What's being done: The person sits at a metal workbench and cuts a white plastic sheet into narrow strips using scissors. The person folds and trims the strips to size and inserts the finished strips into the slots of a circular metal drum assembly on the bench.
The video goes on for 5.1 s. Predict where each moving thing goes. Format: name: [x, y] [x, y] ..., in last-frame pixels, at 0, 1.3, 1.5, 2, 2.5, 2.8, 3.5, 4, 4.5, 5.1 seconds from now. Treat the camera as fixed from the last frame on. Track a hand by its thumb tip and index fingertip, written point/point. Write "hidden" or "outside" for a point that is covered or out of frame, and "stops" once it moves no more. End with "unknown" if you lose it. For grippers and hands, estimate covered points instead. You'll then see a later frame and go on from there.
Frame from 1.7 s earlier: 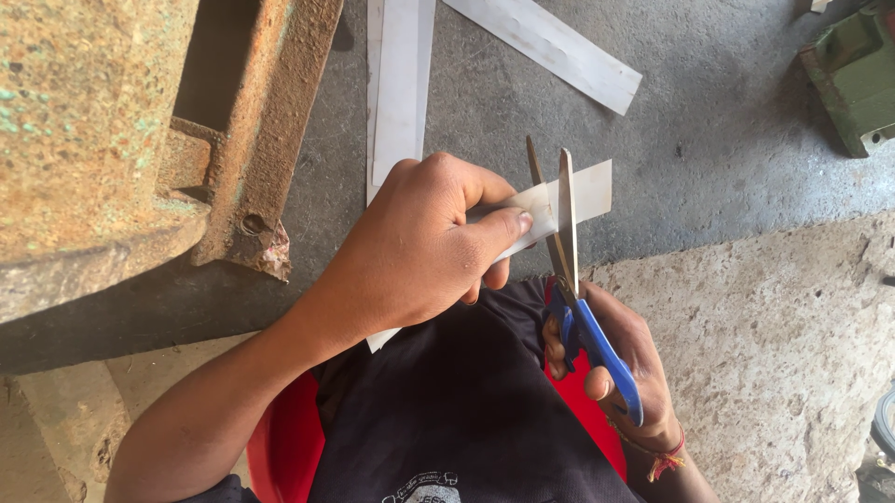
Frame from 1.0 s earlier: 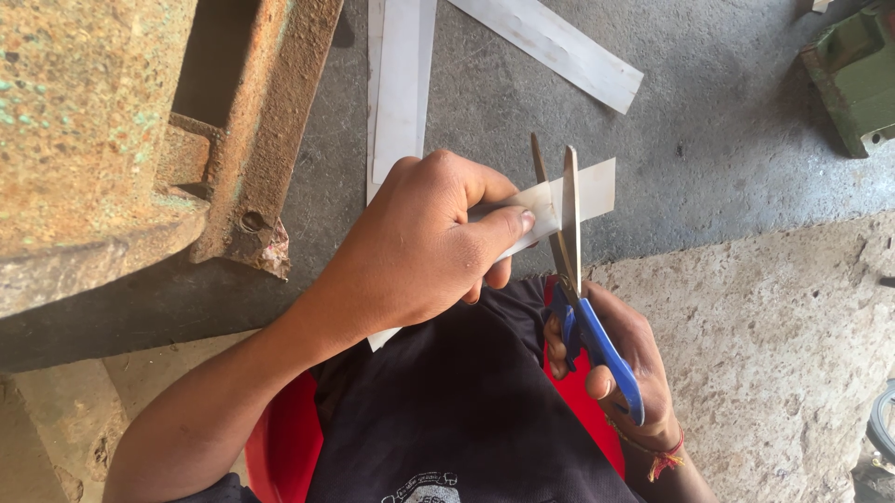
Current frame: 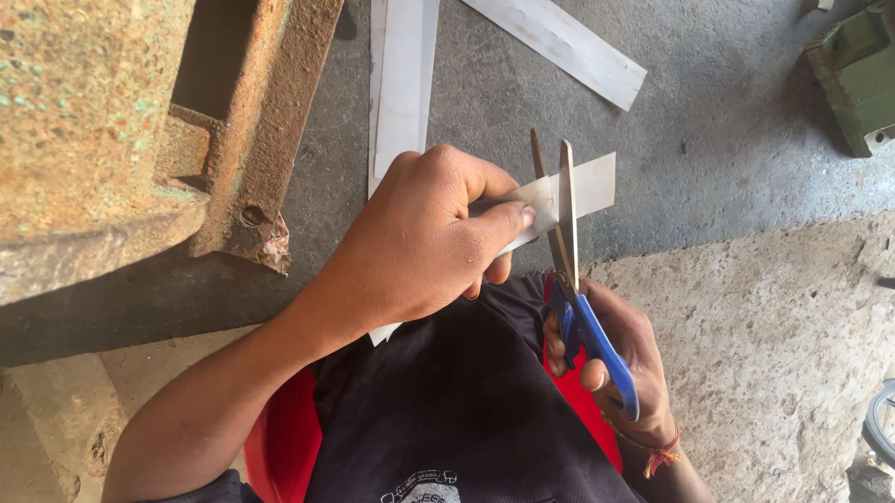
blue-handled scissors: [571, 282] [570, 276] [568, 275] [634, 235] [715, 76] [714, 84] stops
creased white plastic strip: [523, 218] [516, 222] [514, 221] [471, 220] [448, 154] [593, 123] outside [587, 39] [509, 114] [575, 160]
white plastic strip: [590, 186] [540, 196] [538, 195] [477, 208] [440, 138] outside [609, 7] stops
white plastic strip: [407, 78] [407, 78] [407, 78] [407, 78] [407, 78] [407, 78] outside outside [511, 123] [572, 190]
left hand: [528, 211]/[530, 235] [525, 203]/[524, 235] [522, 203]/[521, 237] [507, 175]/[505, 211] [499, 76]/[487, 91] [582, 13]/outside [409, 66]/[355, 34] [446, 100]/[381, 26] [523, 247]/[492, 137] [487, 212]/[471, 126]
right hand: [598, 377]/[545, 303] [572, 366]/[565, 330] [571, 366]/[566, 329] [607, 301]/[624, 276] [707, 134]/[747, 85] [575, 82]/[614, 26] outside [587, 23]/[594, 3] [524, 132]/[528, 97] [585, 175]/[597, 163]

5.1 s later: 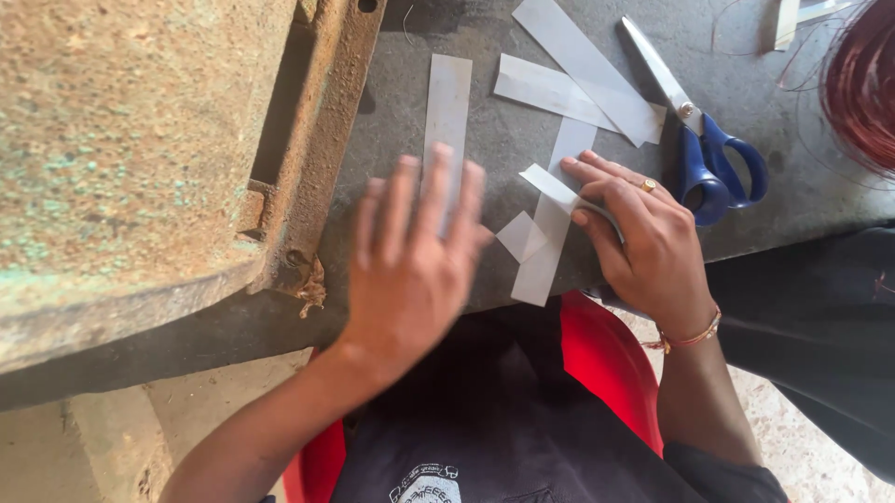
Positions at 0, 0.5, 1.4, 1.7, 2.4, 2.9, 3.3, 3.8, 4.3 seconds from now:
creased white plastic strip: [566, 198] [595, 226] [578, 324] [555, 360] [524, 273] [272, 367] [253, 349] stops
white plastic strip: [554, 212] [554, 212] [554, 212] [504, 295] [513, 256] [233, 361] [211, 343] stops
left hand: [493, 246]/[475, 176] [571, 308]/[527, 215] [551, 368]/[523, 303] [507, 321]/[515, 295] [457, 291]/[464, 277] [246, 351]/[244, 337] [214, 328]/[208, 320] [210, 324]/[206, 314] [207, 327]/[212, 323]
right hand: [576, 211]/[585, 201] [616, 228]/[620, 215] [590, 324]/[587, 314] [577, 367]/[574, 358] [559, 255]/[557, 246] [227, 400]/[254, 345] outside outside outside

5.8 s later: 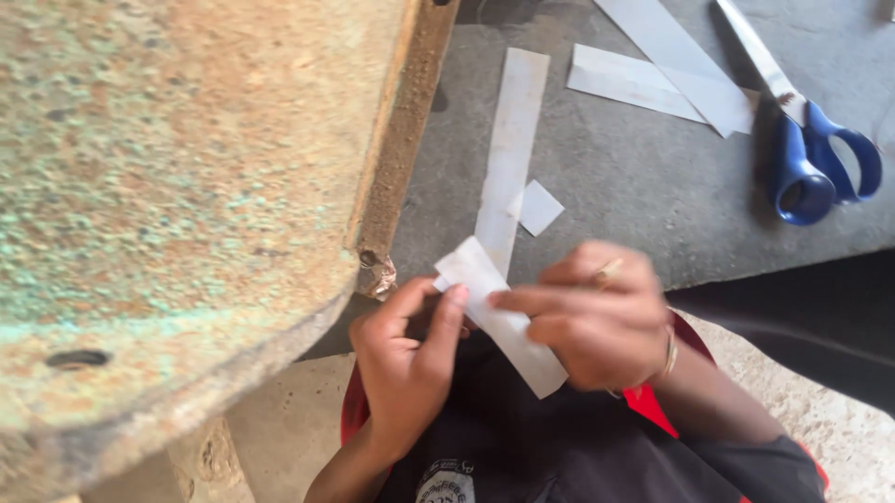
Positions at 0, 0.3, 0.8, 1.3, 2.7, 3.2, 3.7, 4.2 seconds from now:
creased white plastic strip: [506, 321] [526, 330] [623, 297] [648, 278] [569, 193] [543, 197] [573, 228] [668, 293]
white plastic strip: [489, 296] [513, 306] [612, 272] [640, 253] [560, 189] [535, 195] [535, 212] [663, 289]
left hand: [457, 291]/[457, 291] [485, 295]/[482, 285] [592, 252]/[595, 230] [628, 230]/[632, 213] [492, 155]/[505, 162] [460, 188]/[472, 191] [584, 233]/[541, 177] [645, 300]/[652, 286]
right hand: [540, 296]/[528, 301] [547, 290]/[562, 275] [613, 246]/[627, 207] [639, 230]/[652, 210] [646, 235]/[626, 246] [638, 217]/[639, 215] [666, 229]/[666, 220] [683, 296]/[689, 280]

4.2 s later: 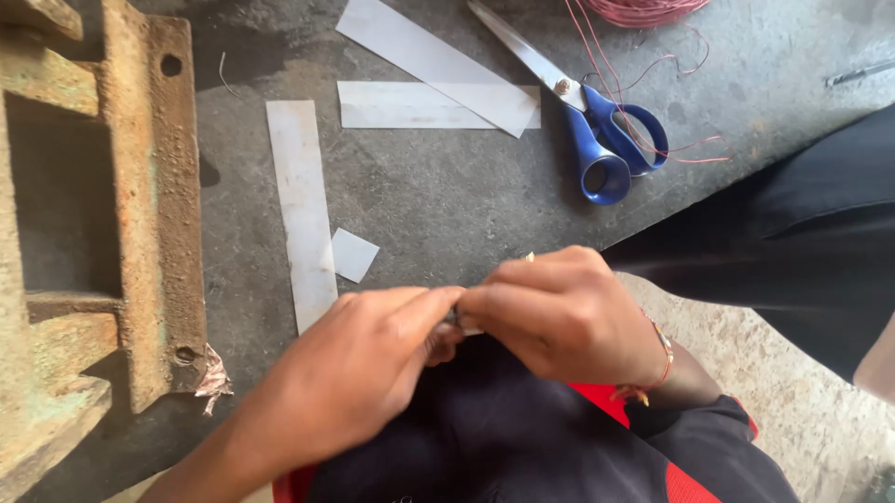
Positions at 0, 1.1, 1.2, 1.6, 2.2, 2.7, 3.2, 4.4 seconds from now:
blue-handled scissors: [572, 95] [570, 198] [565, 220] [532, 292] [543, 327] [513, 301] [509, 297] [507, 293]
creased white plastic strip: [461, 321] [427, 231] [413, 231] [380, 266] [384, 286] [407, 316] [415, 300] [401, 303]
white plastic strip: [456, 319] [448, 196] [444, 190] [431, 195] [448, 206] [467, 244] [465, 239] [460, 242]
left hand: [443, 332]/[454, 314] [423, 210]/[426, 242] [415, 205]/[421, 238] [407, 206]/[418, 243] [420, 216]/[431, 253] [445, 247]/[450, 285] [445, 243]/[450, 281] [438, 235]/[442, 281]
right hand: [473, 321]/[468, 308] [588, 269]/[618, 247] [594, 294]/[593, 270] [541, 371]/[534, 335] [569, 393]/[546, 342] [544, 370]/[512, 313] [541, 363]/[511, 312] [525, 367]/[525, 330]

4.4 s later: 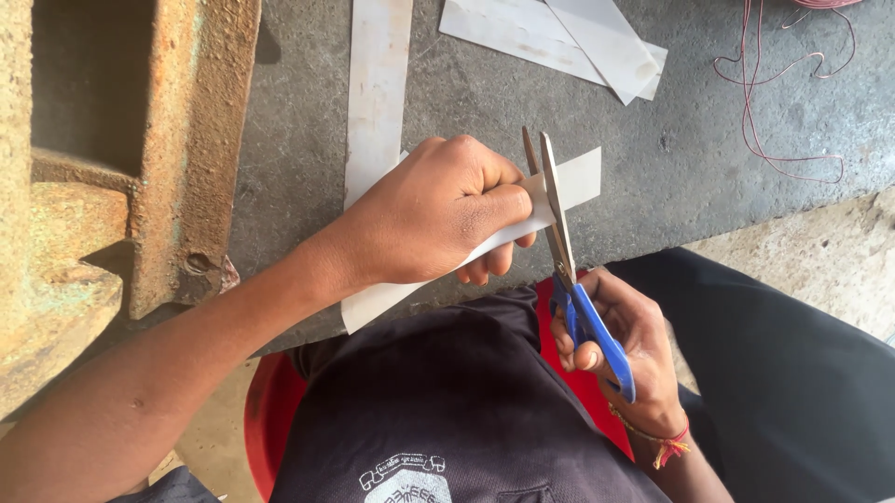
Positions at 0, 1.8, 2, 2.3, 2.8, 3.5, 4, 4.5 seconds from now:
blue-handled scissors: [566, 274] [733, 210] [721, 212] [704, 148] [693, 107] stops
creased white plastic strip: [461, 261] [556, 75] [498, 112] [417, 163] [410, 164] [437, 205] [450, 237] [505, 319]
white plastic strip: [537, 207] [510, 75] stops
white plastic strip: [375, 119] [375, 119] [375, 119] [375, 119] [375, 119] [369, 146] [407, 187] [501, 282]
left hand: [527, 194]/[511, 246] outside unknown
right hand: [577, 356]/[565, 315] [695, 265]/[699, 247] [671, 262]/[700, 250] [668, 210]/[752, 203] [611, 210]/[666, 136] [487, 304]/[472, 290] [493, 367]/[480, 362] [528, 259]/[540, 244]

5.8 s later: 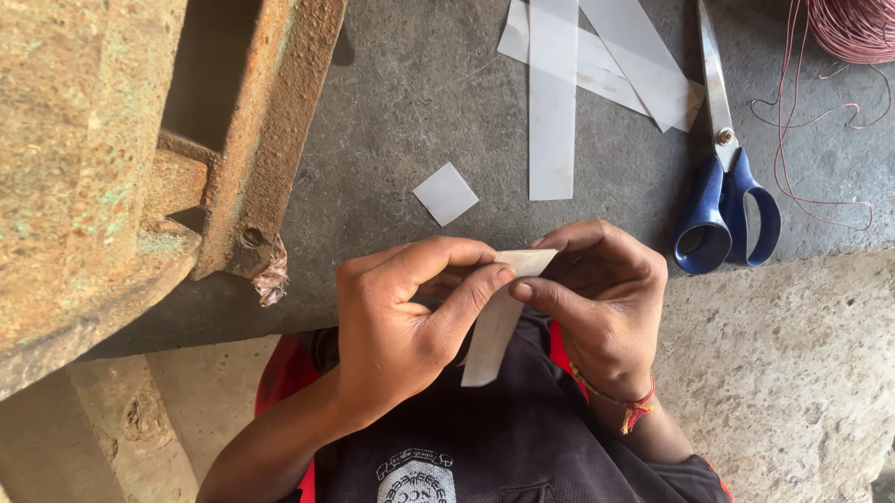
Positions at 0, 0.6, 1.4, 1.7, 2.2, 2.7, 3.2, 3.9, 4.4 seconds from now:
creased white plastic strip: [495, 319] [508, 325] [506, 329] [503, 280] [448, 224] [437, 238] [517, 266] [578, 313] [512, 280]
white plastic strip: [506, 286] [515, 299] [510, 303] [501, 263] [433, 211] [423, 228] [460, 210] [442, 289] [609, 225]
left hand: [503, 265]/[495, 257] [504, 280]/[500, 264] [503, 265]/[498, 257] [471, 231]/[468, 228] [374, 175]/[375, 184] [340, 199]/[339, 200] [535, 308]/[514, 244] [540, 322]/[536, 325] [572, 231]/[551, 274]
right hand: [519, 286]/[540, 252] [544, 274]/[546, 260] [539, 266]/[547, 254] [509, 299]/[518, 285] [516, 301]/[522, 284] [519, 303]/[524, 288] [580, 296]/[583, 278] [604, 346]/[608, 320] [682, 258]/[742, 239]

